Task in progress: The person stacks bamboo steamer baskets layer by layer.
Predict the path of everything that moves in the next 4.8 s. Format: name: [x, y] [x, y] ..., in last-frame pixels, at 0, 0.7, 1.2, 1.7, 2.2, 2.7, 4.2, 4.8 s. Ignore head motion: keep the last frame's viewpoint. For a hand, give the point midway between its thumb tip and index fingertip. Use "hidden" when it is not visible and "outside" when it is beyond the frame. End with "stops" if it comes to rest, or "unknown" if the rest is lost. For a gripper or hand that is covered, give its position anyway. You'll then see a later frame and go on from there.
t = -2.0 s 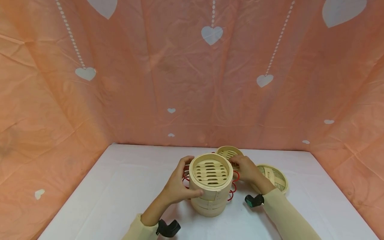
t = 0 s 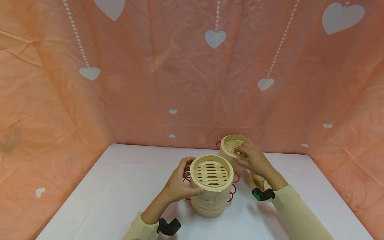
bamboo steamer basket with red handles: [235, 149] [235, 142] [233, 139] [232, 138] [227, 140] [222, 147] [212, 162] [212, 164]
right hand: [234, 158] [235, 151] [234, 148] [234, 148] [230, 151] [225, 157] [213, 175] [213, 177]

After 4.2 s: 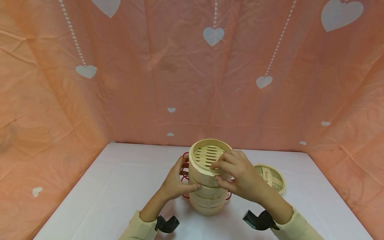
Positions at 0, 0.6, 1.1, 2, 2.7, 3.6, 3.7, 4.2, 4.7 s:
right hand: [212, 174] [211, 176] [211, 175] [211, 176] [219, 170] [240, 163] [242, 163] [247, 164] [253, 166]

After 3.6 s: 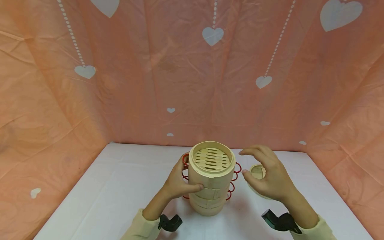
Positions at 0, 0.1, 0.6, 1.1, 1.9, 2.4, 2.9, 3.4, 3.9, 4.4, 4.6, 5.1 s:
right hand: [240, 163] [242, 163] [247, 164] [252, 166] [261, 173] [261, 183] [263, 189] [266, 191] [265, 192] [263, 193] stops

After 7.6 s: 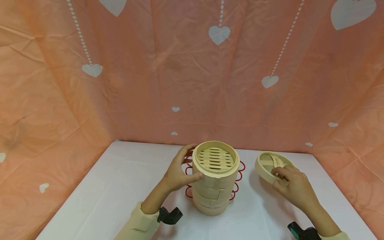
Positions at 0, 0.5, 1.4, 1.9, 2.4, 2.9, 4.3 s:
woven bamboo steamer lid: [275, 168] [273, 153] [257, 133] [239, 134] [225, 142] [218, 147] [216, 153]
right hand: [272, 179] [270, 166] [259, 147] [242, 150] [229, 157] [223, 163] [221, 170]

